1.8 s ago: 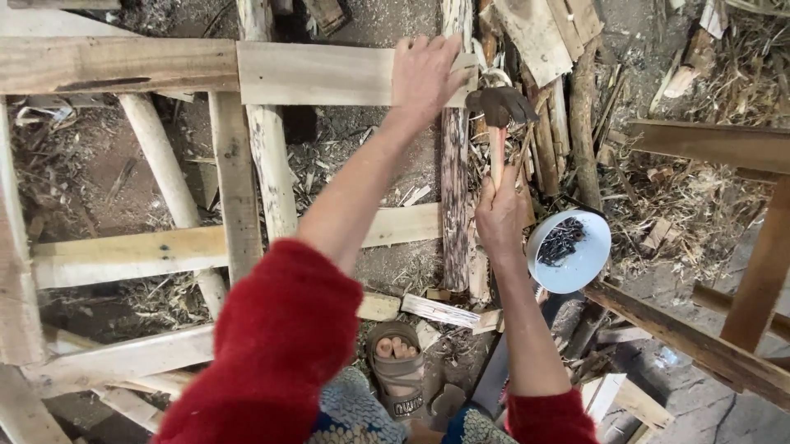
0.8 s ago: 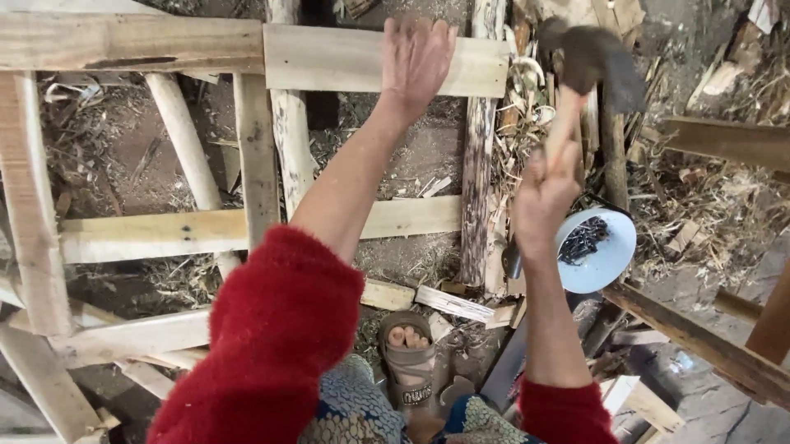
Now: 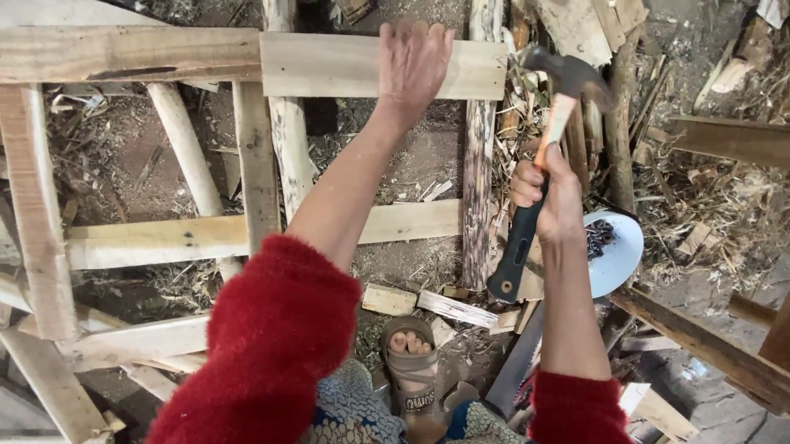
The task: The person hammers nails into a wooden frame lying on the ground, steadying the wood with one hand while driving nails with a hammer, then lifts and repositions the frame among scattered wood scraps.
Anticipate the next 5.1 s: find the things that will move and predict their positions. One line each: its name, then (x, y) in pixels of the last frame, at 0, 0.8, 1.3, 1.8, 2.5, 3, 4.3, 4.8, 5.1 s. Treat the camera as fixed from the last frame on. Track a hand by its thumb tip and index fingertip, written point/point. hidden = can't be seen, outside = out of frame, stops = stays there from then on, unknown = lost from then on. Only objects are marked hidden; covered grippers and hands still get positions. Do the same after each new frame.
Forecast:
claw hammer with orange and black handle: (543, 160) (547, 160) (550, 162) (557, 123) (558, 172) (538, 182) stops
left hand: (437, 44)/(432, 48) (440, 42)/(430, 50) (426, 52)/(433, 48) (409, 89)/(445, 40) (431, 45)/(472, 21) (514, 71)/(486, 37) (506, 63)/(490, 27) (504, 51)/(485, 34) (496, 58)/(494, 55)
right hand: (547, 144)/(533, 148) (540, 159)/(530, 164) (544, 170)/(539, 176) (551, 111)/(562, 119) (552, 182)/(540, 177) (539, 172)/(521, 181) stops

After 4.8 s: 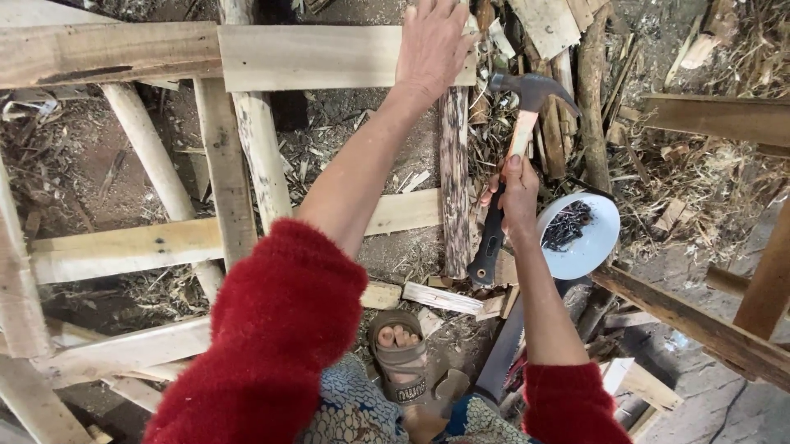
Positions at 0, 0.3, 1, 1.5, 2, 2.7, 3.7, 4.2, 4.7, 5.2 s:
claw hammer with orange and black handle: (512, 163) (512, 164) (511, 163) (524, 146) (514, 145) (517, 137) (507, 116) (510, 114) (522, 114) (533, 128)
left hand: (474, 34)/(453, 18) (466, 42)/(463, 39) (461, 41)/(458, 38) (468, 40)/(466, 3) (473, 39)/(460, 18) (456, 55)/(442, 13) unknown
right hand: (515, 154)/(502, 169) (514, 153)/(501, 168) (511, 154)/(500, 170) (516, 153)/(515, 149) (507, 151)/(503, 154) (514, 143)/(510, 148) (517, 123)/(509, 124) (510, 118)/(509, 115) (517, 110)/(516, 108) (529, 128)/(530, 125)

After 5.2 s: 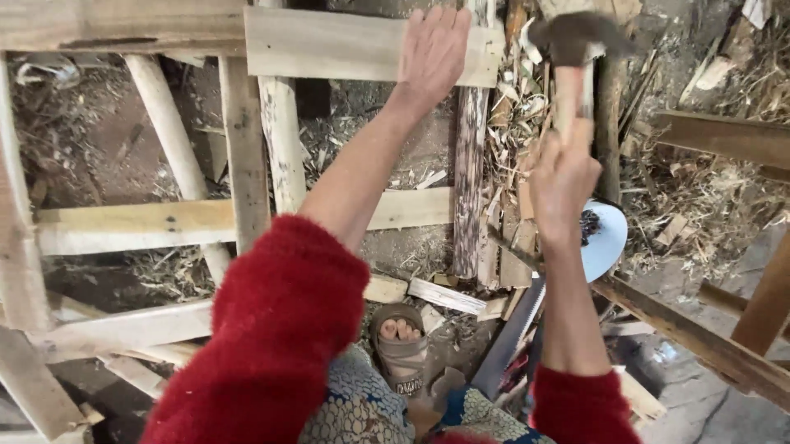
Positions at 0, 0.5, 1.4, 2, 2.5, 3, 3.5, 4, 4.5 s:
claw hammer with orange and black handle: (564, 130) (602, 121) (535, 118) (569, 121) (549, 132) (538, 129) (569, 110) (608, 105) (570, 126)
right hand: (561, 129)/(561, 127) (577, 114)/(590, 104) (541, 135)/(533, 131) (559, 127)/(567, 116) (535, 138)/(541, 129) (531, 123)/(531, 127) (551, 106)/(557, 101) (602, 86)/(623, 94) (567, 107)/(569, 97)

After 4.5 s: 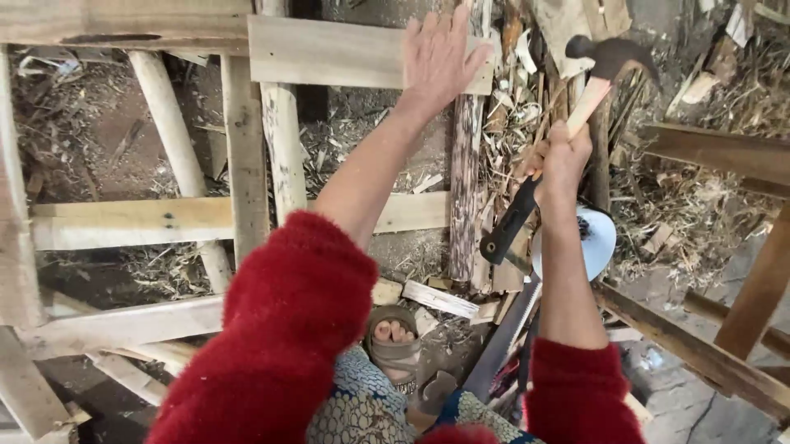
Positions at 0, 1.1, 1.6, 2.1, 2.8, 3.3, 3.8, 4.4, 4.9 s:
claw hammer with orange and black handle: (559, 142) (540, 152) (541, 149) (543, 153) (531, 147) stops
left hand: (489, 45)/(463, 3) (413, 108)/(411, 28) (407, 104)/(410, 29) (404, 112)/(406, 22) (290, 80)/(246, 39) (288, 77)/(248, 42) (259, 62)/(250, 46) (263, 72)/(253, 51) (201, 84)/(213, 69)
right hand: (557, 123)/(558, 114) (551, 128)/(542, 137) (552, 128)/(545, 139) (550, 128)/(540, 134) (461, 108)/(494, 77) (471, 103)/(487, 97) (520, 174)/(526, 168) (495, 177)/(523, 172) (496, 176)/(520, 172)

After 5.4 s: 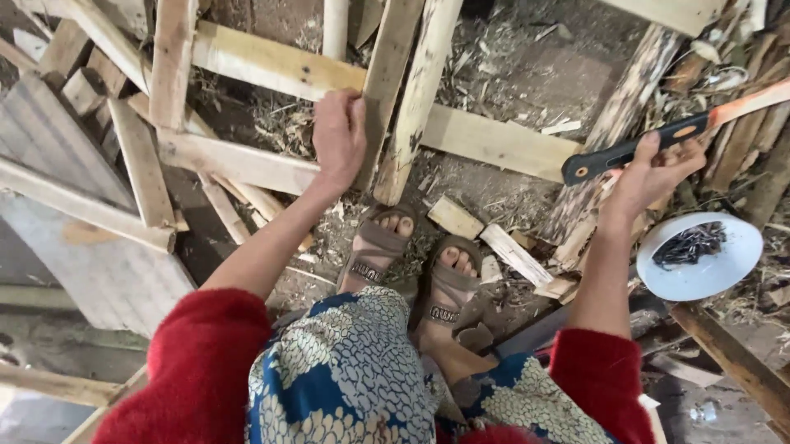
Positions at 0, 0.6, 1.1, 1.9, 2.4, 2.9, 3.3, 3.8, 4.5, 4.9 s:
wooden frame of flat brownish boards: (281, 43) (281, 49) (287, 44) (291, 40) (297, 32) (296, 36) (291, 34) (268, 27) stops
left hand: (357, 95)/(359, 95) (363, 110)/(361, 95) (363, 117)/(364, 110) (361, 126)/(367, 103) (366, 122)/(372, 100) (493, 9)/outside outside (405, 0)/outside outside outside
right hand: (658, 137)/(683, 140) (657, 138)/(682, 141) (661, 138)/(685, 139) (658, 136)/(680, 140) (659, 153)/(686, 154) (693, 245)/(726, 242) (669, 237)/(695, 227) (576, 185)/(585, 168) (575, 182)/(580, 167) (646, 145)/(666, 128)

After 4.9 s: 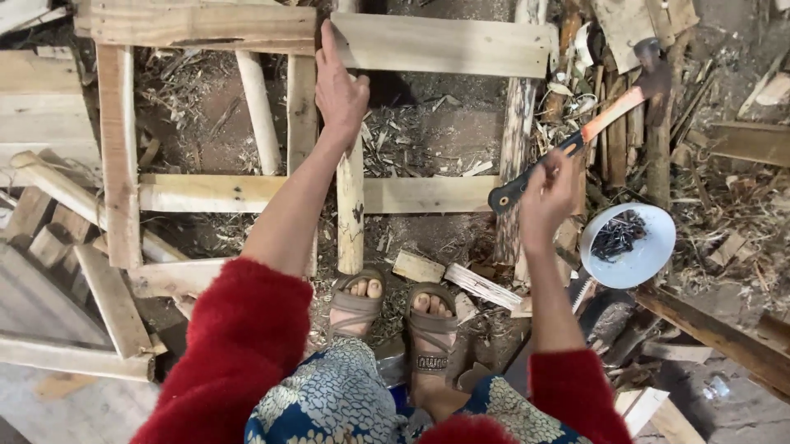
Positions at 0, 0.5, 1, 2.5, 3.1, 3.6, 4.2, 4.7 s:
small dark nail: hidden hidden hidden hidden (646, 234) (658, 218) (487, 117) (349, 36)
left hand: (356, 80)/(321, 21) (352, 78)/(320, 20) (354, 71)/(321, 19) (355, 53)/(328, 26) (353, 53)/(327, 26) (354, 50)/(324, 24) (359, 50)/(336, 46) (351, 53)/(331, 37)
right hand: (536, 167)/(544, 151) (505, 139)/(535, 121) (505, 139)/(533, 123) (629, 226)/(627, 221) (654, 236)/(647, 232) (660, 221)/(659, 216) (465, 68)/(461, 70) (354, 29)/(360, 31)

